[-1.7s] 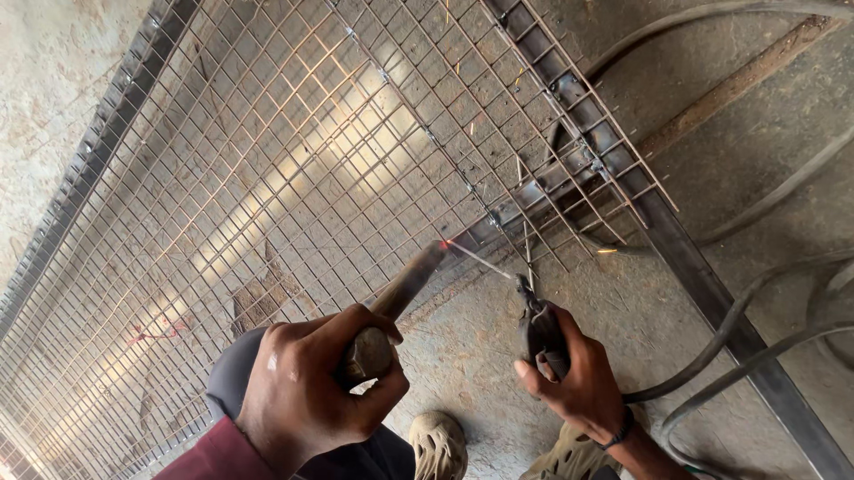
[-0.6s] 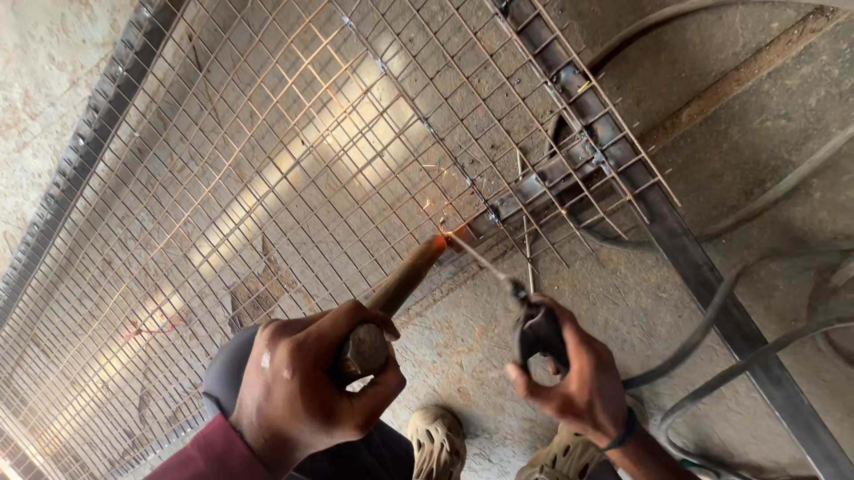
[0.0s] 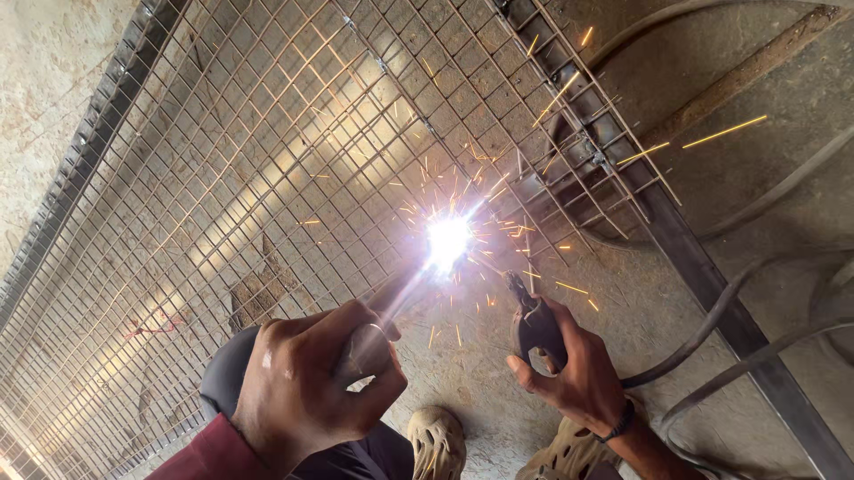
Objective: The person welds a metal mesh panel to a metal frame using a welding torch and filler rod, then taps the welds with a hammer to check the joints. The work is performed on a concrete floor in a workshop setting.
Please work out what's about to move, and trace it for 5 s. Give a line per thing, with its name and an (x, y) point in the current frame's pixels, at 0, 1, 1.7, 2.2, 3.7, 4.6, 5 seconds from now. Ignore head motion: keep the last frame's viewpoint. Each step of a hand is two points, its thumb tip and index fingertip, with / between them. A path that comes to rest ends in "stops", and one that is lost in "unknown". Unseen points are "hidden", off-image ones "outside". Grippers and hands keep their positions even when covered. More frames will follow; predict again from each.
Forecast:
hammer with wooden handle: (384, 312) (384, 311) (379, 313) (380, 311) (381, 306) (381, 294) (343, 307)
black welding electrode holder with rod: (536, 328) (535, 325) (549, 330) (538, 325) (551, 319) (558, 326) (581, 321)
left hand: (384, 359)/(380, 343) (386, 366)/(383, 348) (383, 361)/(380, 347) (382, 363)/(380, 340) (391, 351)/(381, 335) (386, 334)/(379, 319) (354, 341)/(339, 330)
right hand: (513, 361)/(531, 300) (511, 357)/(534, 298) (521, 358)/(537, 295) (514, 356)/(536, 297) (528, 350)/(547, 298) (532, 358)/(555, 307) (551, 361)/(577, 294)

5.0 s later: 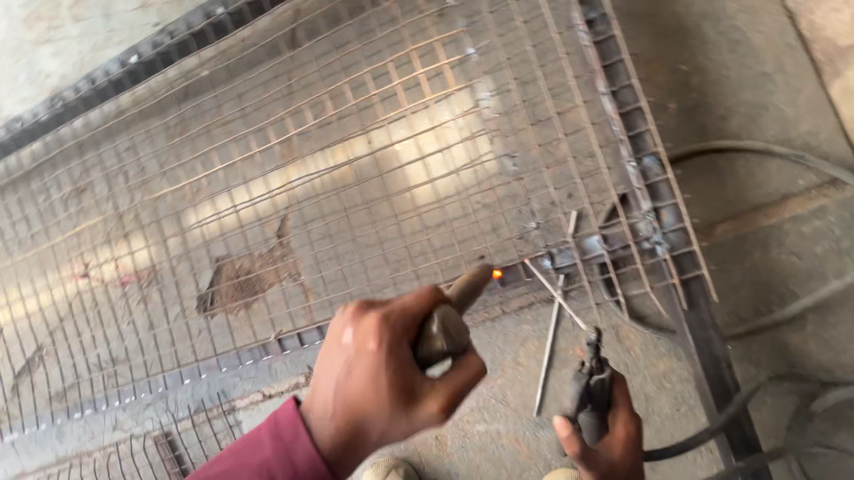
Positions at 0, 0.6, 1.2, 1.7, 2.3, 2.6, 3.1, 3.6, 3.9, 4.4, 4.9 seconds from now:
hammer with wooden handle: (451, 315) (341, 306) (356, 305) (382, 318) (380, 329) (378, 328) stops
black welding electrode holder with rod: (591, 387) (599, 381) (593, 386) (531, 396) (495, 391) (496, 391) (499, 394) (497, 393) (504, 396) (493, 391) (490, 393)
left hand: (458, 349)/(442, 336) (341, 332)/(327, 347) (367, 324)/(347, 345) (399, 335)/(375, 339) (389, 333)/(371, 351) (396, 343)/(382, 331) (384, 331)/(371, 334) (393, 345)/(374, 336) (387, 336)/(365, 341) (383, 341)/(364, 342) (395, 339)/(377, 336)
right hand: (560, 420)/(588, 361) (571, 413)/(598, 356) (565, 420)/(591, 360) (509, 433)/(526, 368) (476, 426)/(499, 364) stops

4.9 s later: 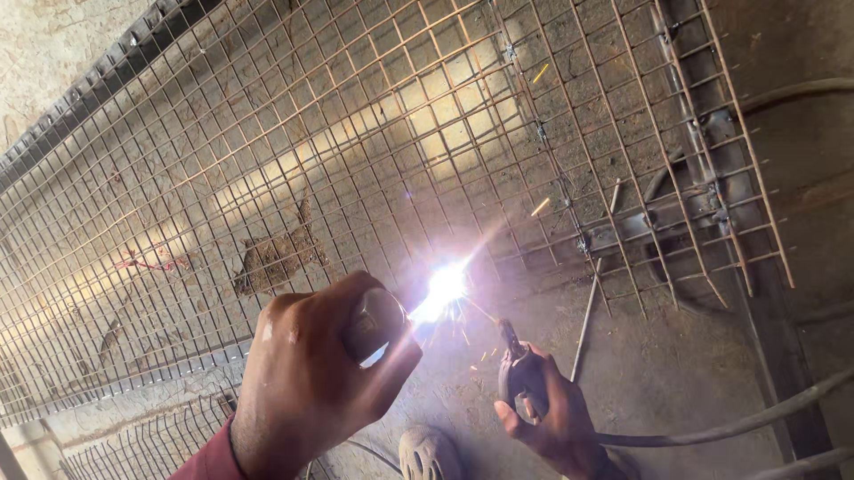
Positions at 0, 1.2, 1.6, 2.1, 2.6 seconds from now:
hammer with wooden handle: (387, 315) (387, 312) (387, 311) (387, 327) (409, 304)
black welding electrode holder with rod: (519, 373) (542, 374) (547, 371) (550, 372) (567, 365)
left hand: (407, 334)/(387, 329) (400, 327)/(379, 332) (394, 327)/(381, 334) (398, 344)/(384, 336) (420, 318)/(404, 315)
right hand: (503, 408)/(527, 347) (516, 404)/(544, 346) (521, 402)/(549, 340) (546, 333)/(530, 344) (540, 389)/(569, 338)

